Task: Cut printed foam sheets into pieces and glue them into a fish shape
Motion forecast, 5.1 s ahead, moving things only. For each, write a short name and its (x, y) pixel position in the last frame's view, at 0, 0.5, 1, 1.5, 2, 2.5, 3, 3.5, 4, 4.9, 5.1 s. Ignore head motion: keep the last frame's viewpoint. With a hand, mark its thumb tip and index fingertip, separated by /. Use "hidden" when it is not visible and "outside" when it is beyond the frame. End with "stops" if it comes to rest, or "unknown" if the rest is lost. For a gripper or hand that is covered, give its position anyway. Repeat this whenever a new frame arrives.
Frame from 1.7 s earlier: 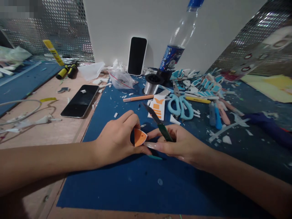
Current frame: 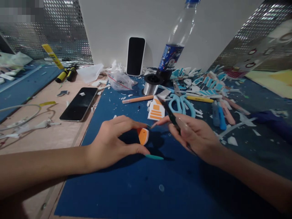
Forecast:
orange foam fish-head piece: (143, 136) (140, 132) (140, 132) (139, 130) (139, 129) (139, 129) (139, 129) (139, 128) (141, 130) (141, 132) (140, 133)
green-handled craft knife: (173, 120) (158, 137) (157, 135) (157, 135) (155, 135) (155, 134) (155, 133) (155, 133) (155, 132) (166, 124) (166, 125)
left hand: (150, 153)/(146, 129) (149, 151)/(141, 136) (149, 147)/(140, 134) (148, 143)/(139, 132) (148, 142)/(139, 131) (148, 143)/(139, 132) (146, 140)/(139, 129) (147, 139)/(139, 129) (148, 142)/(141, 129) (149, 142)/(141, 126) (150, 145)/(140, 128)
right hand: (172, 121)/(156, 127) (165, 139)/(160, 136) (163, 135)/(162, 136) (164, 132)/(163, 135) (163, 132)/(163, 137) (163, 131)/(162, 135) (162, 132)/(162, 137) (162, 131)/(162, 136) (161, 130)/(161, 135) (172, 118)/(167, 135) (171, 121)/(169, 137)

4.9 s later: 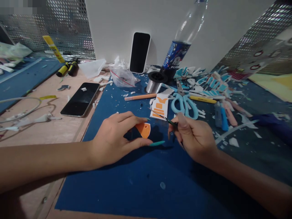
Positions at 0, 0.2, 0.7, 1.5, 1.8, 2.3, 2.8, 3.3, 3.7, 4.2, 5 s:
orange foam fish-head piece: (144, 130) (144, 131) (143, 128) (144, 129) (144, 129) (144, 128) (142, 127) (143, 130) (147, 132) (147, 136) (144, 133)
green-handled craft knife: (171, 122) (171, 123) (160, 132) (163, 128) (162, 128) (163, 128) (159, 131) (168, 128) (180, 121) (179, 134) (177, 127)
left hand: (153, 140)/(145, 124) (154, 143)/(144, 126) (153, 140)/(142, 127) (149, 139)/(146, 120) (149, 139)/(146, 121) (149, 136)/(149, 120) (144, 131)/(150, 119) (144, 132)/(150, 120) (147, 137)/(151, 121) (149, 141)/(151, 126) (154, 144)/(138, 130)
right hand: (177, 117)/(171, 134) (176, 119)/(173, 136) (166, 130)/(166, 137) (172, 126)/(171, 135) (171, 127)/(169, 135) (170, 128)/(169, 135) (166, 129)/(166, 135) (177, 126)/(175, 137) (165, 127)/(159, 123) (161, 138)/(161, 146) (157, 136)/(149, 135)

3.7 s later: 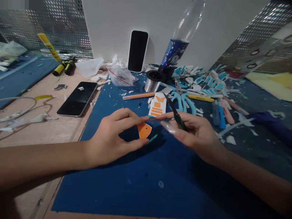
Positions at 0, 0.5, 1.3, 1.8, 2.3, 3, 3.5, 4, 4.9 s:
orange foam fish-head piece: (145, 131) (145, 135) (142, 132) (141, 136) (149, 137) (145, 132) (143, 133) (145, 133) (147, 137)
green-handled craft knife: (178, 119) (177, 133) (175, 126) (166, 128) (173, 119) (180, 115) (171, 119) (172, 119) (165, 124)
left hand: (145, 135)/(149, 120) (147, 140)/(149, 125) (152, 143)/(136, 129) (158, 146)/(132, 134) (151, 151)/(163, 118) (150, 140)/(148, 118) (150, 144)/(142, 126) (153, 148)/(149, 123) (153, 144)/(150, 127)
right hand: (163, 125)/(157, 122) (159, 137)/(159, 144) (155, 135)/(147, 134) (151, 139)/(145, 136) (156, 138)/(154, 137) (162, 134)/(152, 129) (155, 135)/(149, 136) (152, 136)/(151, 137) (151, 146)/(155, 141)

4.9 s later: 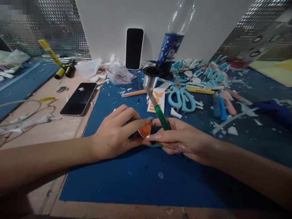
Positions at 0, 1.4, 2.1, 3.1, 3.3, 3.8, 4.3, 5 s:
orange foam fish-head piece: (145, 130) (152, 119) (152, 118) (151, 122) (148, 127) (147, 125) (147, 128) (147, 128)
green-handled craft knife: (161, 117) (180, 128) (176, 135) (184, 117) (180, 124) (190, 103) (191, 109) (179, 96)
orange marker pen: (137, 93) (137, 93) (137, 93) (137, 93) (137, 93) (137, 93) (141, 94) (155, 99)
left hand: (151, 137)/(148, 121) (146, 130)/(149, 128) (146, 130)/(148, 130) (154, 135)/(148, 101) (152, 131)/(151, 115) (147, 132)/(154, 117) (129, 97)/(133, 82) (136, 121)/(132, 129)
right hand: (149, 138)/(153, 133) (159, 123)/(166, 144) (156, 127)/(147, 126) (156, 116)/(169, 138) (152, 122)/(168, 140) (175, 104)/(179, 117) (182, 103)/(190, 94) unknown

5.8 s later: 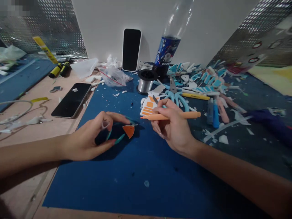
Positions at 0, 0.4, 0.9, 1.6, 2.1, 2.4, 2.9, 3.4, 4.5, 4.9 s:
orange marker pen: (172, 116) (163, 120) (162, 120) (169, 123) (170, 123) (169, 122) (159, 133) (140, 149) (149, 114) (147, 114)
clear marker cap: (106, 125) (109, 150) (108, 151) (115, 123) (114, 120) (114, 121) (120, 130) (122, 152) hidden hidden
left hand: (113, 136)/(109, 134) (108, 151)/(109, 151) (115, 150)/(107, 149) (125, 138)/(115, 128) (124, 136)/(114, 126) (125, 138)/(117, 126) (121, 129)/(121, 132) (118, 155)/(118, 153) (129, 102)/(129, 104) (128, 99)/(122, 102)
right hand: (155, 107)/(160, 110) (142, 112)/(157, 126) (142, 113)/(154, 128) (148, 110)/(157, 129) (148, 111)/(158, 131) (146, 113)/(152, 122) (153, 125)/(142, 132) (141, 136)/(148, 151) (153, 116)/(159, 121) (151, 118)/(157, 122)

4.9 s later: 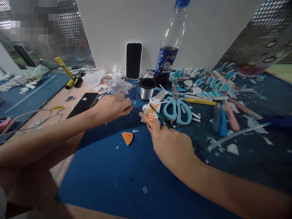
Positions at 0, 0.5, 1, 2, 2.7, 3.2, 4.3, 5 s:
left hand: (129, 106)/(124, 110) (121, 109)/(119, 113) (128, 126)/(122, 134) (130, 130)/(127, 137) (126, 133)/(126, 139) (136, 160)/(122, 129) (133, 143)/(131, 143) (132, 142)/(135, 143)

